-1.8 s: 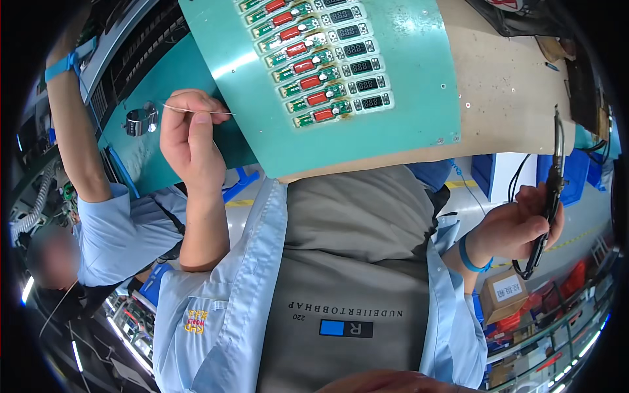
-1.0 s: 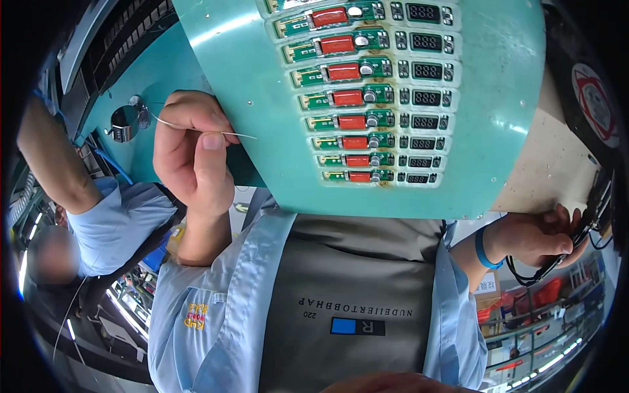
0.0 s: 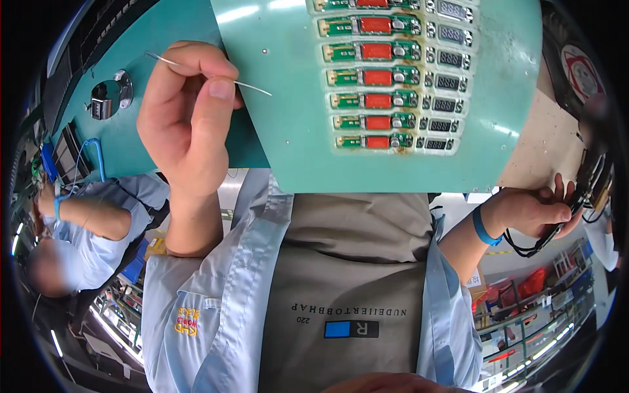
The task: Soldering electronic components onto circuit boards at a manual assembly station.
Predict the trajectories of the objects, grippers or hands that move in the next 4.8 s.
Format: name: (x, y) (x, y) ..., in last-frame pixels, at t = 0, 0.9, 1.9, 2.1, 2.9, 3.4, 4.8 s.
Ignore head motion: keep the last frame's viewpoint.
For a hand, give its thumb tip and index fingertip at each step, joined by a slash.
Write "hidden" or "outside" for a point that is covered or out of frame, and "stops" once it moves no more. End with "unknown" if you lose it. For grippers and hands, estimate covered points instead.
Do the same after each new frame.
black soldering iron: (587, 182) (581, 232) (604, 185) (603, 145) hidden hidden hidden
thin solder wire: (208, 76) (215, 56) (249, 34) (225, 31) (219, 38) hidden (223, 326)
green fixture with orange hinged lid: (383, 79) (383, 79) (383, 79) (383, 79) (383, 79) (394, 30) outside
green circuit board panel: (395, 74) (395, 74) (395, 74) (395, 74) (395, 74) (401, 35) hidden
left hand: (224, 84)/(229, 70) (239, 63)/(242, 57) (263, 58)/(265, 60) (261, 62)/(264, 59) (254, 60)/(253, 57) (219, 97)/(226, 58) (285, 332)/outside
right hand: (570, 222)/(579, 205) (556, 187)/(567, 179) (589, 190)/(596, 168) (592, 166)/(591, 139) (548, 156)/(555, 134) (507, 118)/(517, 86) outside/(542, 384)

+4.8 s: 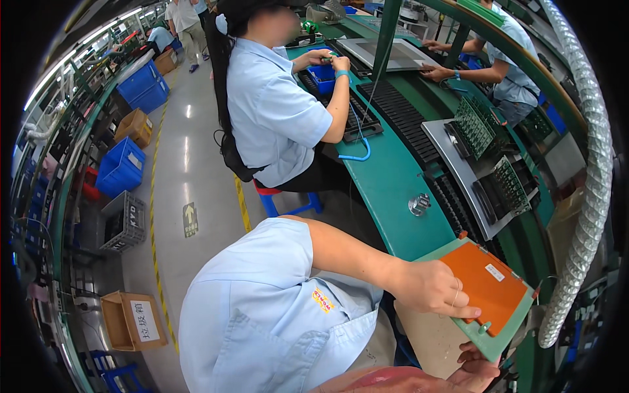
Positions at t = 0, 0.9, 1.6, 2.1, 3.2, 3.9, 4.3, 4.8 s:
thin solder wire: (457, 294) hidden (418, 260) hidden hidden hidden hidden (447, 223)
green fixture with orange hinged lid: (477, 290) (461, 282) (451, 286) (454, 282) (456, 278) (452, 283) (463, 285) (458, 281)
left hand: (456, 307)/(475, 312) (424, 295)/(437, 286) (415, 283)/(425, 282) (413, 281)/(423, 270) (422, 270)/(421, 263) (420, 259)/(428, 259) (463, 244)/(472, 243) (510, 207)/(510, 208)
right hand: (494, 367)/(491, 339) (456, 339)/(457, 330) (446, 338)/(443, 338) (440, 339)/(445, 338) (438, 325)/(445, 319) (447, 333)/(461, 326) (482, 330)/(502, 322) (469, 330)/(484, 323)

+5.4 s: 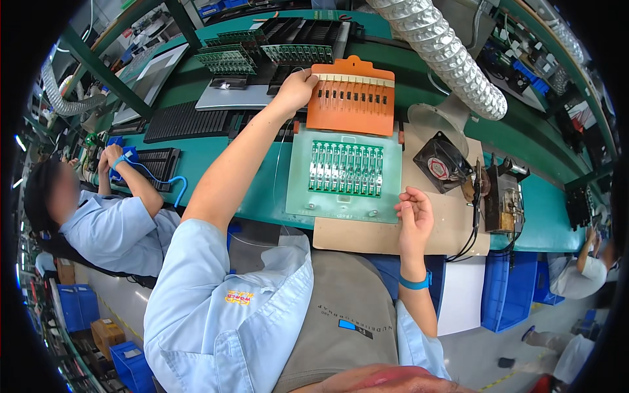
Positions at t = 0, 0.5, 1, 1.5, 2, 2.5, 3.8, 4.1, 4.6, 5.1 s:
thin solder wire: (281, 147) (274, 153) (290, 77) (337, 128) hidden hidden hidden hidden hidden hidden
green circuit board panel: (346, 168) (346, 168) (346, 168) (346, 168) (356, 171) (359, 172) (298, 137) (186, 134) (311, 209) (343, 201)
left hand: (313, 79)/(315, 76) (311, 81)/(310, 78) (311, 93)/(305, 80) (340, 153)/(351, 119) (331, 191)/(358, 149) (331, 189)/(363, 143) (265, 164)/(286, 107) (220, 114)/(166, 105) (254, 190)/(321, 177) (306, 184)/(342, 170)

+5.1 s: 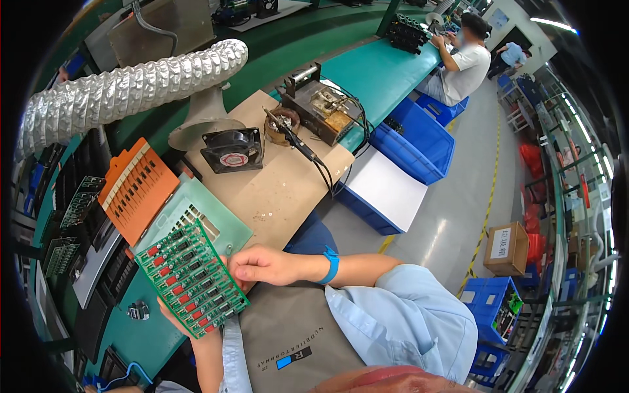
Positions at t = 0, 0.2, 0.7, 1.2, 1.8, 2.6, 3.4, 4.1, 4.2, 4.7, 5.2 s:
thin solder wire: hidden hidden hidden hidden hidden hidden hidden hidden hidden (170, 290) (110, 321)
green circuit board panel: (192, 278) (193, 280) (211, 273) (209, 269) (210, 269) (223, 270) (223, 270) (207, 259) (208, 256) (206, 262) (232, 248)
left hand: (165, 294)/(170, 257) (163, 293)/(170, 261) (177, 292)/(192, 267) (177, 289)/(193, 263) (177, 283)/(196, 257) (190, 269)/(208, 258) (192, 268)/(208, 257) (186, 278)/(198, 262) (182, 279)/(189, 264) (196, 295)/(191, 286) (121, 305)/(123, 301)
right hand: (236, 274)/(243, 283) (234, 283)/(246, 289) (256, 280)/(253, 286) (254, 282)/(259, 285) (254, 281)/(260, 284) (258, 280)/(258, 280) (258, 270)/(255, 270) (254, 274)/(259, 278) (258, 268)/(261, 271) (247, 267)/(253, 268) (246, 254)/(245, 253)

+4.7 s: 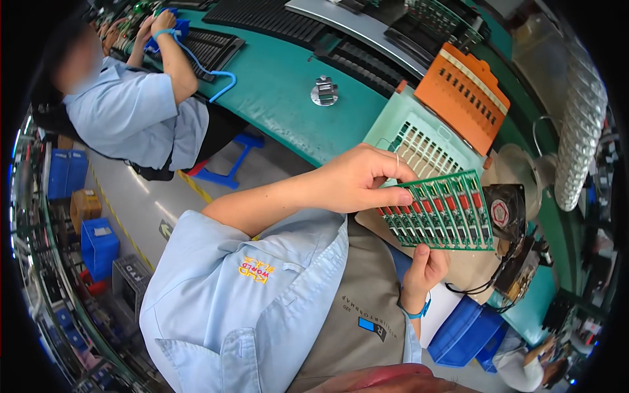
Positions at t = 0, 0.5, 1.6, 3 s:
thin solder wire: (397, 162) (304, 49) hidden (325, 53)
green circuit board panel: (435, 211) (438, 228) (403, 131) outside
left hand: (400, 201)/(409, 193) (337, 72)/(341, 73) (355, 99)/(371, 89) outside
right hand: (421, 245)/(414, 247) (433, 244)/(427, 236) (406, 218)/(403, 215) (414, 234)/(411, 231)

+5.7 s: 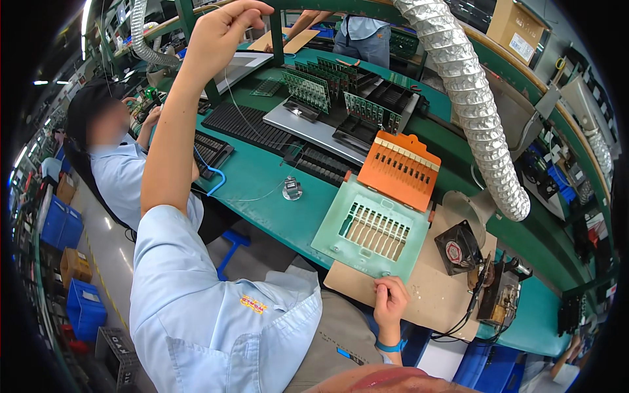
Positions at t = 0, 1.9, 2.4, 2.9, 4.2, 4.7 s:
thin solder wire: (236, 103) (307, 177) (310, 176) (359, 67) (197, 275) (255, 302)
green circuit board panel: (372, 111) (376, 116) (379, 108) (390, 123) (309, 233) (344, 273)
left hand: (256, 20)/(270, 14) (381, 111)/(382, 107) (385, 99)/(386, 99) (372, 109)/(380, 107) (280, 259)/(295, 260) (307, 299)/(320, 307)

